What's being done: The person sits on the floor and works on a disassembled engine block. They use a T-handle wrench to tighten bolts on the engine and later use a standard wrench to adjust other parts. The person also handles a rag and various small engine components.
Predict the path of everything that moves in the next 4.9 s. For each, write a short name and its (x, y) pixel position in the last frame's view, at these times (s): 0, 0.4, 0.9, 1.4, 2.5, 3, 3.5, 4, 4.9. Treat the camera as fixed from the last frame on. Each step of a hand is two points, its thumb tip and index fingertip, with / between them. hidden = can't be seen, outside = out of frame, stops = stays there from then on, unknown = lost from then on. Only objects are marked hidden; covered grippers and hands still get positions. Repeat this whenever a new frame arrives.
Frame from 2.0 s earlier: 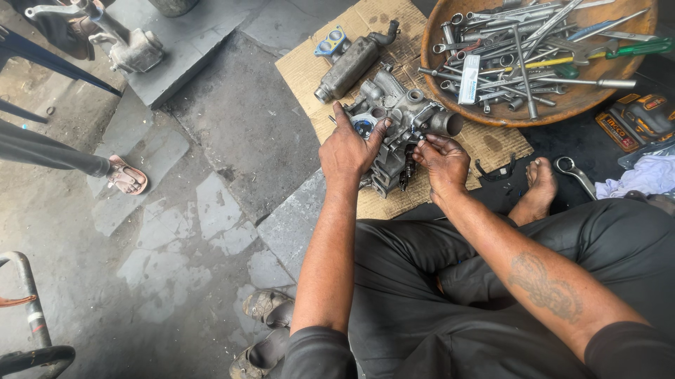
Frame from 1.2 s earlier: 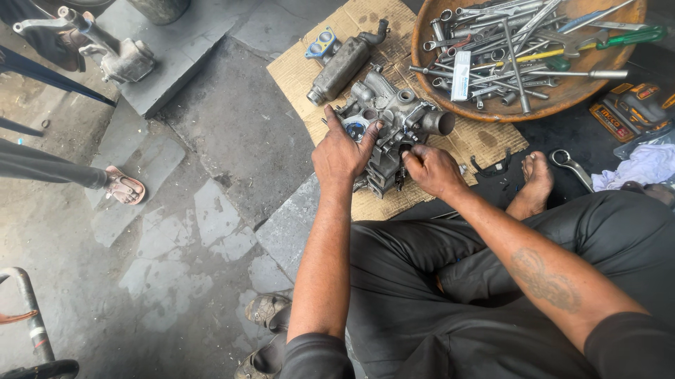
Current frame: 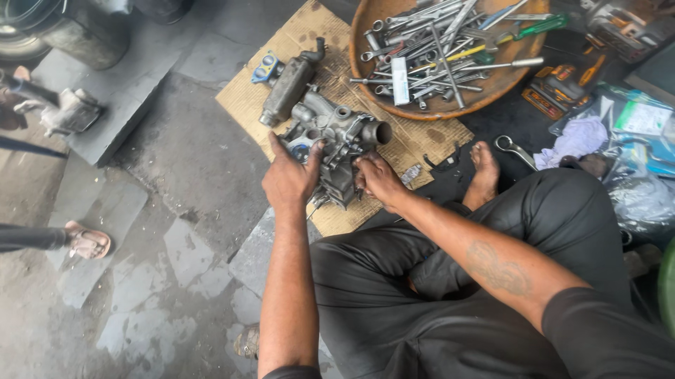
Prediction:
steel T-handle socket wrench: (447, 66) (447, 66) (447, 66) (447, 66) (435, 65) (506, 105) (494, 252) (494, 208) (427, 189)
grey metal engine block: (330, 142) (331, 137) (330, 137) (330, 142) (330, 146) (319, 154) stops
left hand: (320, 145)/(264, 134) (321, 140)/(267, 126) (324, 140)/(269, 128) (323, 141)/(268, 131) (318, 147)/(263, 136) (397, 197)/(353, 164) (557, 267)/(566, 235) (523, 221)/(535, 208) (448, 190)/(438, 179)
right hand: (358, 161)/(352, 166) (366, 142)/(356, 158) (365, 143)/(355, 160) (363, 145)/(357, 159) (436, 79)/(446, 73) (486, 167)/(475, 165) (570, 243)/(570, 230) (581, 261)/(588, 248) (500, 252)/(496, 247)

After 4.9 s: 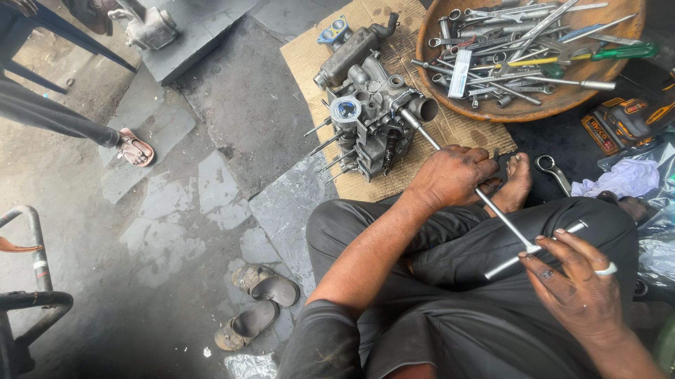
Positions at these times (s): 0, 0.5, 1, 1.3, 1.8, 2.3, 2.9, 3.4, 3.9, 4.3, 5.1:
left hand: (494, 186)/(487, 172) (486, 181)/(483, 167) (510, 225)/(528, 214) (514, 214)/(535, 207) (504, 210)/(520, 200) (502, 207)/(519, 193) (501, 207)/(518, 188) (505, 208)/(514, 194) (506, 213)/(511, 201) (498, 212)/(504, 195) (507, 240)/(516, 228)
right hand: (528, 262)/(526, 253) (525, 258)/(533, 250) (541, 245)/(554, 224) (509, 300)/(497, 268) (502, 295)/(493, 268) (531, 251)/(502, 256) (506, 273)/(502, 245) (528, 259)/(560, 242) (530, 262)/(516, 254) (521, 268)/(508, 257) (522, 255)/(511, 241)

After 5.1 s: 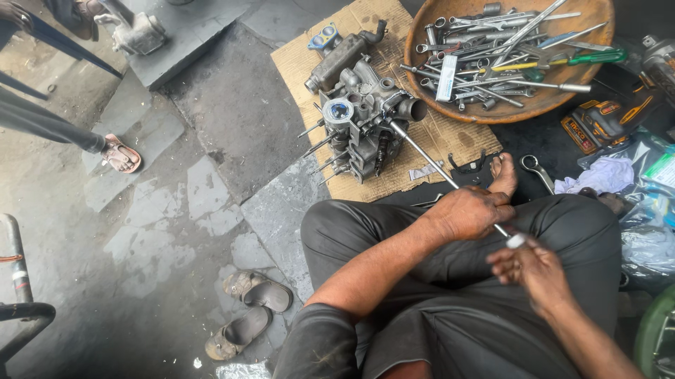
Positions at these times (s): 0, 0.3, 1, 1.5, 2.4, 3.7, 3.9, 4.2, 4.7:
steel T-handle socket wrench: (452, 182) (451, 179) (447, 179) (443, 182) (445, 187) (469, 182) (464, 181) (475, 180) (464, 183)
left hand: (496, 228)/(505, 216) (488, 217)/(501, 213) (477, 215)/(489, 207) (475, 215)/(496, 200) (466, 207)/(479, 193) (484, 181)/(488, 169) (476, 182)/(485, 170) (489, 203)/(517, 185) (491, 209)/(522, 186)
right hand: (511, 243)/(501, 231) (508, 264)/(510, 225) (488, 240)/(489, 237) (504, 245)/(510, 213) (479, 231)/(471, 215) (507, 236)/(495, 211) (504, 227)/(501, 204) (538, 210)/(535, 199) (513, 242)/(494, 248)

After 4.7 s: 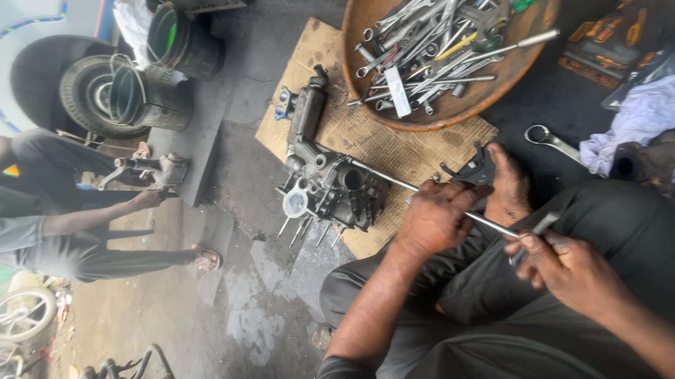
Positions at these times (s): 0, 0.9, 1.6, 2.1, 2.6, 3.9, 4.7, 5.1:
left hand: (471, 225)/(491, 190) (495, 222)/(504, 183) (455, 200)/(467, 173) (463, 197)/(463, 164) (466, 202)/(469, 173) (260, 190)/(265, 191) (306, 214)/(267, 194) (305, 215)/(260, 197)
right hand: (525, 240)/(512, 247) (499, 249)/(508, 205) (543, 258)/(538, 234) (495, 240)/(470, 223) (485, 235)/(477, 216) (484, 249)/(496, 211) (484, 234)/(489, 208) (484, 243)/(485, 203)

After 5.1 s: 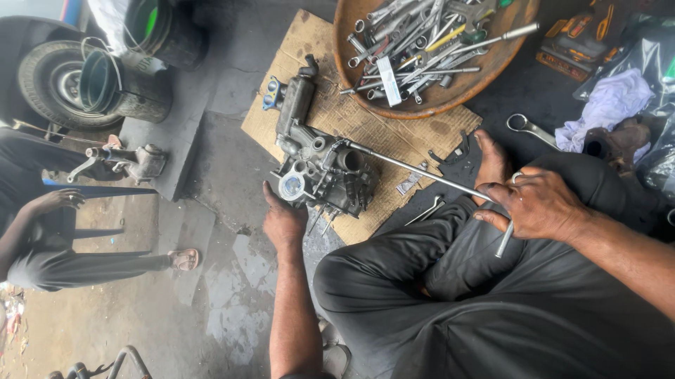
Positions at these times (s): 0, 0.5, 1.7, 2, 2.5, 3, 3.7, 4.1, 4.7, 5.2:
steel T-handle socket wrench: (432, 176) (434, 173) (466, 181) (432, 207) (411, 203) (409, 205) (417, 190) (406, 198) (415, 190) (411, 187)
grey metal engine block: (326, 173) (325, 172) (323, 170) (319, 171) (319, 173) (320, 173) (318, 171) (314, 165) stops
left hand: (304, 203)/(261, 184) (307, 204)/(284, 206) (302, 202)/(285, 201) (298, 203)/(282, 201) (300, 205)/(282, 203) (302, 203)/(285, 203) (304, 199)/(286, 201) (299, 197)/(281, 197) stops
right hand: (481, 221)/(481, 186) (488, 231)/(495, 189) (531, 217)/(503, 191) (501, 248)/(475, 226) (482, 243)/(454, 224) (490, 241)/(446, 234) (491, 195)/(459, 207) (483, 210)/(440, 223) (500, 210)/(518, 159) (517, 223)/(514, 190)

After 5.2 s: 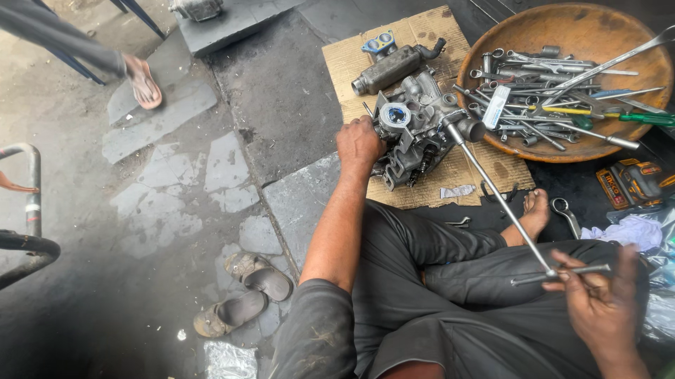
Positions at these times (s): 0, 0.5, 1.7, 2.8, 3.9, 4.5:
right hand: (567, 276)/(597, 249) (572, 273)/(579, 252) (541, 255)/(529, 223) (538, 273)/(544, 268) (518, 274)/(510, 254) (537, 268)/(513, 250)

